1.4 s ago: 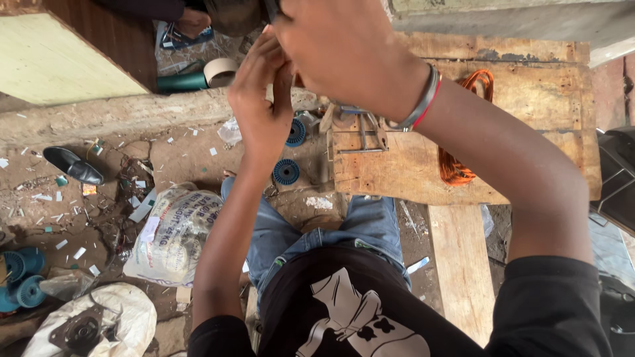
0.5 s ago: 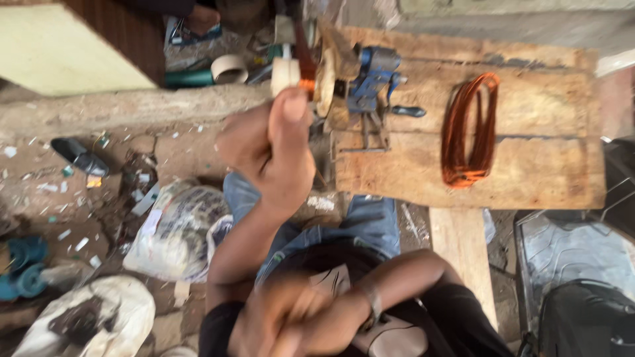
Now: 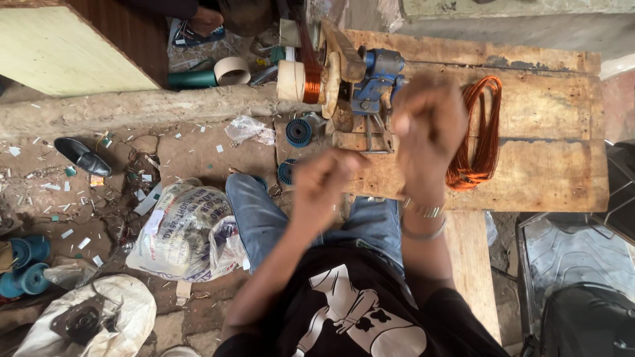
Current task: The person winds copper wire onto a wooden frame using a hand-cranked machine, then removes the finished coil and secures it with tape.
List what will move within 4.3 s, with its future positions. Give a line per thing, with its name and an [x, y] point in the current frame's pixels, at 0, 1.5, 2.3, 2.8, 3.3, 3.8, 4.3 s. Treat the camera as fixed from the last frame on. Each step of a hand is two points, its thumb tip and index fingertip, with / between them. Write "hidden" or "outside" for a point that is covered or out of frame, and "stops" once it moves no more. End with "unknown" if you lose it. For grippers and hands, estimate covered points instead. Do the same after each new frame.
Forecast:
copper wire coil: [312, 69] [312, 69] [298, 33] [264, 64] [313, 149] [320, 192] [323, 189]
left hand: [351, 164]/[353, 154] [260, 99]/[266, 99] outside outside/[226, 0] [319, 150]/[322, 155] [326, 175]/[322, 170] [340, 163]/[333, 163]
right hand: [395, 115]/[404, 115] [334, 149]/[332, 146] [298, 108]/[283, 103] [287, 114]/[277, 115] [336, 152]/[331, 162] [342, 177]/[335, 165] [343, 149]/[347, 153]

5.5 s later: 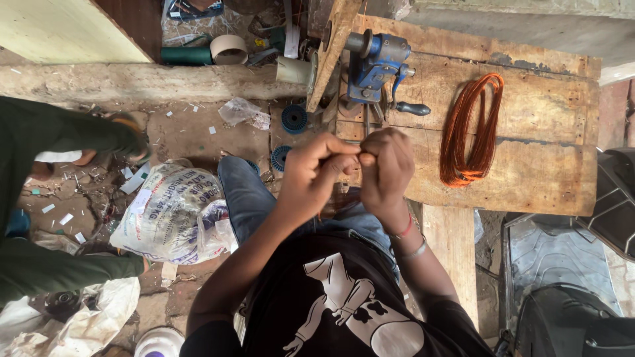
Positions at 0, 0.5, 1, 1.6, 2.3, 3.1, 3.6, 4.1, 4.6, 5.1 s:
copper wire coil: [349, 178] [355, 185] [342, 152] [581, 92] hidden hidden hidden hidden hidden hidden
wooden winding frame: [330, 52] [330, 52] [330, 52] [330, 52] [330, 52] [329, 70] [324, 66] [327, 59] [336, 55] [336, 66]
blue winder's crank handle: [412, 108] [412, 108] [412, 108] [412, 108] [416, 97] [409, 107] [420, 95] [447, 61] [442, 16] [416, 33]
copper wire coil: hidden hidden hidden hidden hidden hidden [305, 47] [303, 54] [306, 43] [307, 35]
left hand: [348, 156]/[354, 152] [351, 163]/[360, 162] [254, 96]/[267, 91] [310, 143]/[313, 132] [327, 25]/[317, 16] [298, 159]/[308, 173] [298, 165]/[307, 177] stops
right hand: [366, 148]/[366, 149] [372, 161]/[368, 178] [409, 203]/[403, 195] [525, 149]/[530, 141] [399, 92]/[398, 96] [394, 90]/[396, 110] [404, 78]/[415, 104] [463, 20]/[454, 48] outside [417, 34]/[415, 31]

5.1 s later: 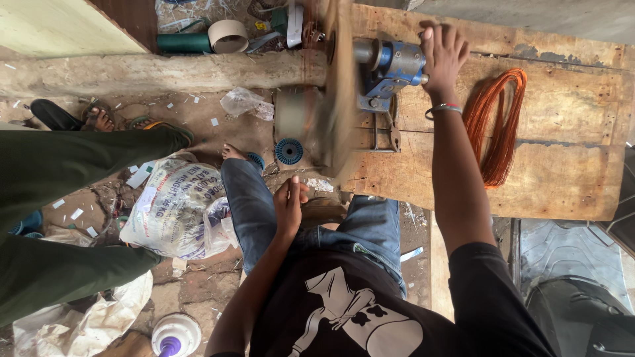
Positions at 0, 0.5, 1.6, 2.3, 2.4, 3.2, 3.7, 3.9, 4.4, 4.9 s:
wooden winding frame: [339, 84] [333, 98] [330, 90] [333, 91] [332, 96] [326, 101] [332, 73] [334, 81] [327, 94] [333, 87]
blue winder's crank handle: [430, 40] [413, 110] [464, 34] [413, 92] [405, 106] [463, 105] [448, 17] [427, 35] [408, 121] [448, 129]
copper wire coil: [310, 35] [305, 67] [304, 61] [307, 70] [308, 68] [302, 69] [304, 57] [303, 68] [299, 62] [314, 52]
right hand: [431, 36]/[429, 30] [406, 103]/[411, 92] [454, 29]/[479, 7] [392, 88]/[409, 82] [393, 96]/[411, 86] [461, 67]/[458, 73] [429, 33]/outside [439, 50]/[442, 8] [386, 124]/[409, 105] [445, 92]/[448, 92]

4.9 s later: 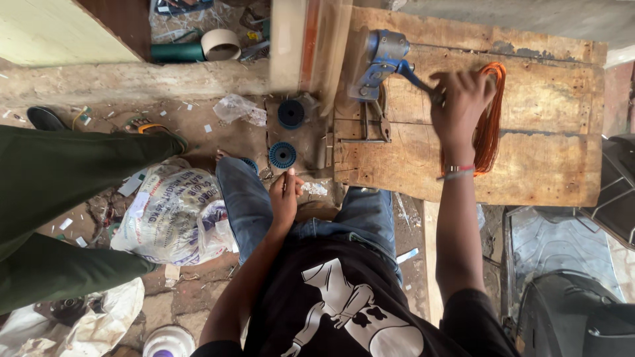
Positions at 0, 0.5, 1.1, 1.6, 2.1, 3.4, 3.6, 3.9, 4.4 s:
wooden winding frame: [332, 55] [330, 43] [331, 73] [329, 72] [327, 63] [323, 71] [326, 77] [327, 74] [325, 60]
blue winder's crank handle: [439, 95] [447, 9] [402, 81] [420, 116] [457, 31] [422, 112] [445, 86] [455, 23] [412, 31]
copper wire coil: [310, 45] [311, 22] [307, 70] [300, 67] [298, 47] [295, 51] [296, 59] [298, 57] [294, 47]
right hand: [433, 78]/[436, 79] [432, 12]/outside [384, 80]/[395, 78] [410, 113]/[418, 108] [457, 29]/[457, 9] [415, 107]/[420, 103] [437, 72]/[438, 71] [437, 20]/[454, 2] [408, 58]/[410, 21]

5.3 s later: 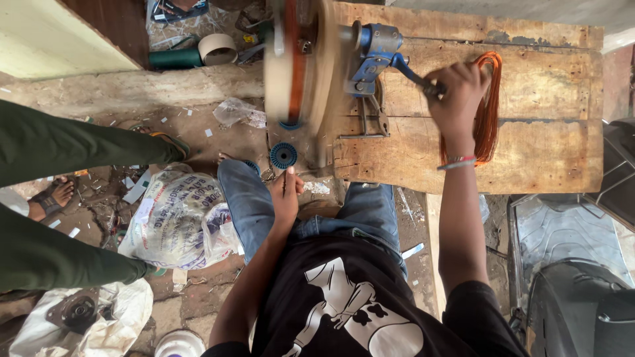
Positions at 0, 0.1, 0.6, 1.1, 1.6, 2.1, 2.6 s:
wooden winding frame: [322, 67] [334, 57] [322, 60] [318, 61] [315, 55] [317, 76] [323, 60]
blue winder's crank handle: [433, 88] [441, 67] [424, 1] [391, 76] [414, 107] [442, 12] [406, 32]
copper wire coil: [296, 61] [296, 46] [290, 49] [288, 42] [288, 31] [287, 62] [293, 49]
right hand: [424, 77]/[430, 80] [432, 49]/[436, 55] [408, 10]/outside [374, 76]/[387, 69] [407, 101]/[413, 95] [425, 12]/outside [413, 37]/outside

